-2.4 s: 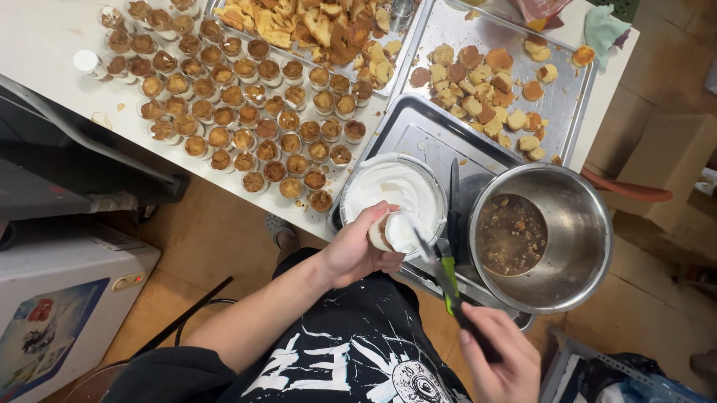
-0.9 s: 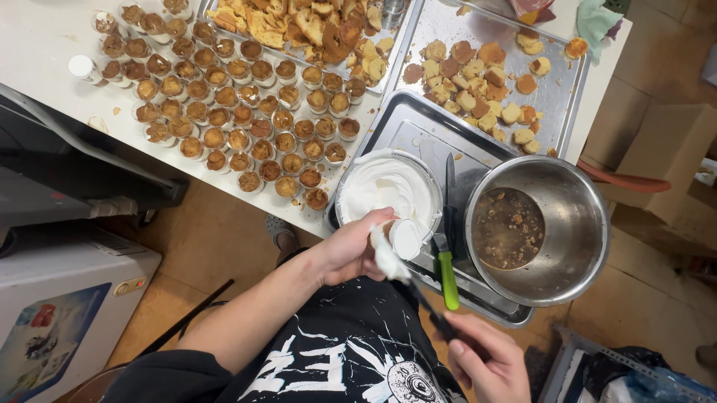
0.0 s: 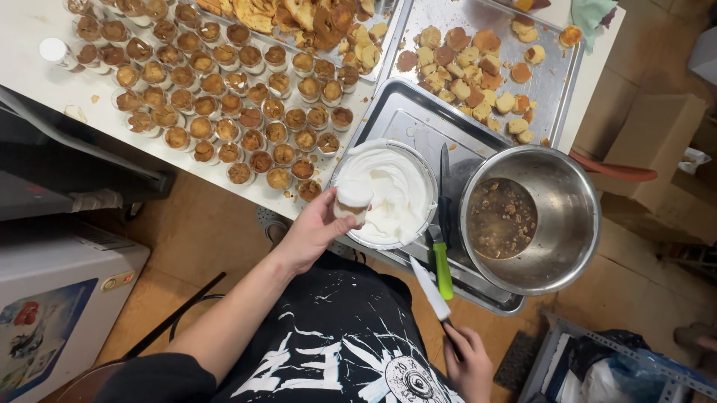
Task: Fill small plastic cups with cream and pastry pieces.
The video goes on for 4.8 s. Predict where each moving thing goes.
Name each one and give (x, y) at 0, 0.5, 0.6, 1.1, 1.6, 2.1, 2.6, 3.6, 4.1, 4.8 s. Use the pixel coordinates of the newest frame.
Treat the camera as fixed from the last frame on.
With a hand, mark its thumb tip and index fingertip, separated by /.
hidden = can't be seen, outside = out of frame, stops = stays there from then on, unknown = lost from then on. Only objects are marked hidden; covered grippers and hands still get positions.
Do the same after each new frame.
black-handled kitchen knife: (439, 308) (422, 265) (416, 266) (432, 263) (424, 261) (418, 256) (436, 235) (444, 260) (438, 264) (439, 268)
small plastic cup of cream and pastry: (353, 198) (374, 222) (380, 226) (382, 228) (386, 231) (387, 226) (361, 208) (386, 226) (389, 231) (385, 233)
left hand: (352, 217)/(358, 192) (355, 206)/(387, 206) (357, 203)/(386, 210) (361, 205)/(381, 215) (369, 214)/(383, 214) (376, 213)/(384, 213) (360, 209)/(362, 195) (393, 247)/(385, 207) (387, 260)/(389, 213) (363, 218)/(387, 217)
right hand: (444, 339)/(447, 323) (444, 306)/(437, 280) (442, 306)/(432, 279) (459, 306)/(449, 278) (446, 306)/(439, 277) (438, 311)/(436, 281) (445, 287)/(445, 264) (458, 309)/(456, 284) (462, 303)/(451, 277) (465, 306)/(449, 282)

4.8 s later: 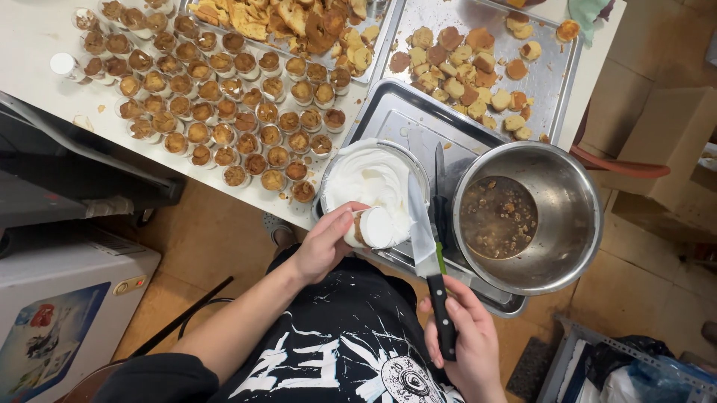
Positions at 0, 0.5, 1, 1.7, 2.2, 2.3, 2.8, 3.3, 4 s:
black-handled kitchen knife: (428, 264) (423, 262) (424, 261) (416, 262) (394, 276) (411, 271) (380, 244) (388, 281) (408, 241)
small plastic cup of cream and pastry: (372, 228) (370, 227) (373, 227) (376, 231) (367, 227) (369, 223) (327, 198) (318, 203) (242, 182)
left hand: (348, 213)/(374, 214) (350, 212)/(373, 215) (362, 230)/(372, 210) (369, 235)/(379, 214) (373, 235)/(378, 214) (368, 231)/(371, 210) (333, 222)/(313, 189) (323, 224)/(305, 191) (250, 199)/(229, 156)
right hand: (453, 303)/(438, 279) (448, 299)/(432, 275) (448, 298)/(434, 274) (436, 300)/(428, 275) (428, 313)/(415, 286) (436, 307)/(423, 282) (388, 273)/(390, 254) (390, 312)/(394, 298) (385, 281)/(399, 268)

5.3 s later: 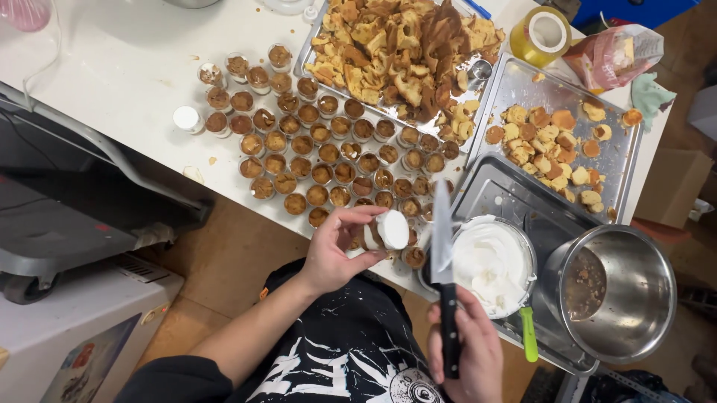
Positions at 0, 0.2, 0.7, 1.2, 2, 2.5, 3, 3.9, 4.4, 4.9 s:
black-handled kitchen knife: (444, 278) (436, 272) (408, 277) (406, 286) (413, 274) (415, 278) (422, 268) (403, 265) (423, 280) (417, 274)
small plastic cup of cream and pastry: (387, 232) (380, 233) (364, 253) (364, 266) (376, 250) (380, 250) (377, 246) (377, 240) (380, 239) (371, 247)
left hand: (381, 255)/(370, 221) (359, 228)/(376, 216) (356, 215)/(372, 241) (368, 231)/(369, 262) (352, 225)/(381, 235) (355, 224)/(382, 234) (349, 224)/(377, 229) (354, 219)/(380, 225) (356, 228)/(375, 224) (377, 270)/(378, 226)
right hand: (459, 312)/(446, 284) (457, 306)/(444, 281) (432, 312)/(420, 288) (435, 319)/(423, 294) (434, 308)/(422, 285) (437, 310)/(425, 287) (433, 313)/(434, 285) (418, 314)/(420, 284) (440, 321)/(432, 292) (433, 319)/(430, 290)

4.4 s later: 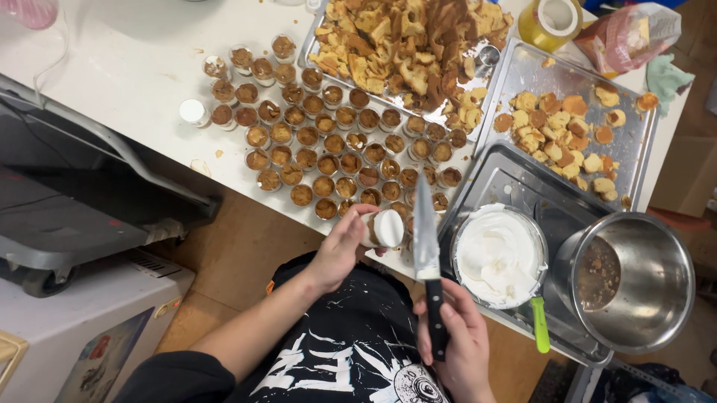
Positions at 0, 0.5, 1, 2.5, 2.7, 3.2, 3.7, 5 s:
black-handled kitchen knife: (428, 269) (421, 263) (397, 265) (554, 306) (577, 327) (592, 344) (600, 351) (549, 322)
small plastic cup of cream and pastry: (383, 228) (373, 237) (384, 227) (475, 260) (513, 268) (536, 290) (537, 292) (530, 293)
left hand: (358, 218)/(378, 214) (380, 260)/(379, 215) (392, 247)/(375, 210) (485, 276)/(471, 243) (524, 284)/(510, 250) (547, 309)/(537, 270) (549, 315)/(539, 273) (537, 313)/(532, 274)
right hand: (445, 309)/(437, 281) (438, 307)/(435, 279) (412, 312)/(413, 286) (581, 347)/(566, 321) (605, 373)/(607, 346) (619, 384)/(623, 364) (629, 391)/(634, 372) (574, 364)/(567, 335)

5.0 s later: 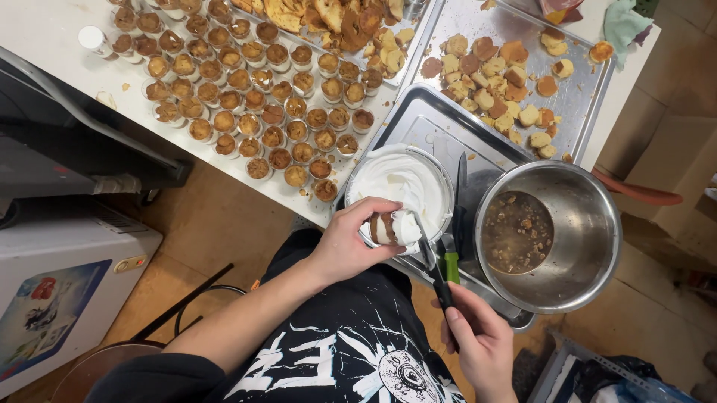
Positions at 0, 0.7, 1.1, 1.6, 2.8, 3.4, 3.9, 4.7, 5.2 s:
black-handled kitchen knife: (435, 271) (456, 258) (420, 253) (417, 285) (428, 266) (422, 294) (392, 264) hidden hidden
small plastic cup of cream and pastry: (393, 228) (376, 216) (365, 216) (361, 220) (397, 248) (392, 239) (327, 202) (161, 116) (65, 78)
left hand: (401, 249)/(396, 208) (383, 237)/(379, 198) (372, 237)/(363, 197) (370, 238)/(359, 200) (381, 258)/(403, 232) (381, 257)/(400, 218) (336, 227)/(335, 186) (200, 148)/(191, 109) (105, 96)/(76, 73)
right hand: (452, 312)/(450, 284) (469, 302)/(467, 278) (421, 283)/(428, 266) (418, 318)/(425, 302) (455, 318)/(451, 291) (447, 341)/(440, 313) (396, 299)/(402, 283) unknown

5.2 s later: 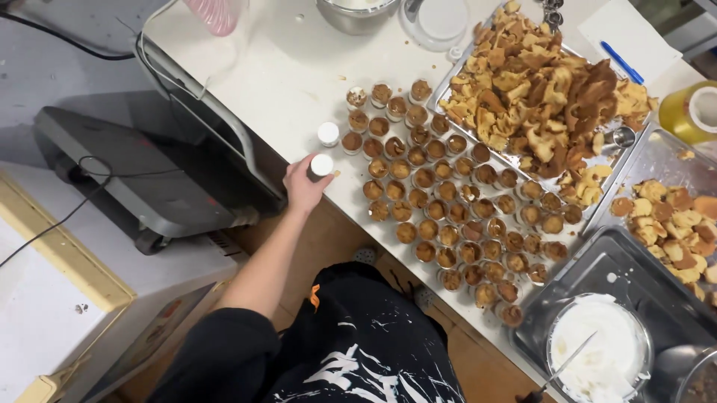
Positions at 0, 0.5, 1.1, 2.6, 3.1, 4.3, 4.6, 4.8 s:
black-handled kitchen knife: hidden (558, 390) outside outside outside outside outside outside
small plastic cup of cream and pastry: (379, 209) (379, 209) (371, 216) (551, 350) (654, 390) (664, 381) (674, 400) (660, 391)
left hand: (330, 177)/(314, 155) (366, 227)/(354, 199) (379, 228)/(362, 209) (549, 364)/(548, 329) outside/(650, 369) (647, 399)/(664, 361) outside/(681, 377) outside/(669, 371)

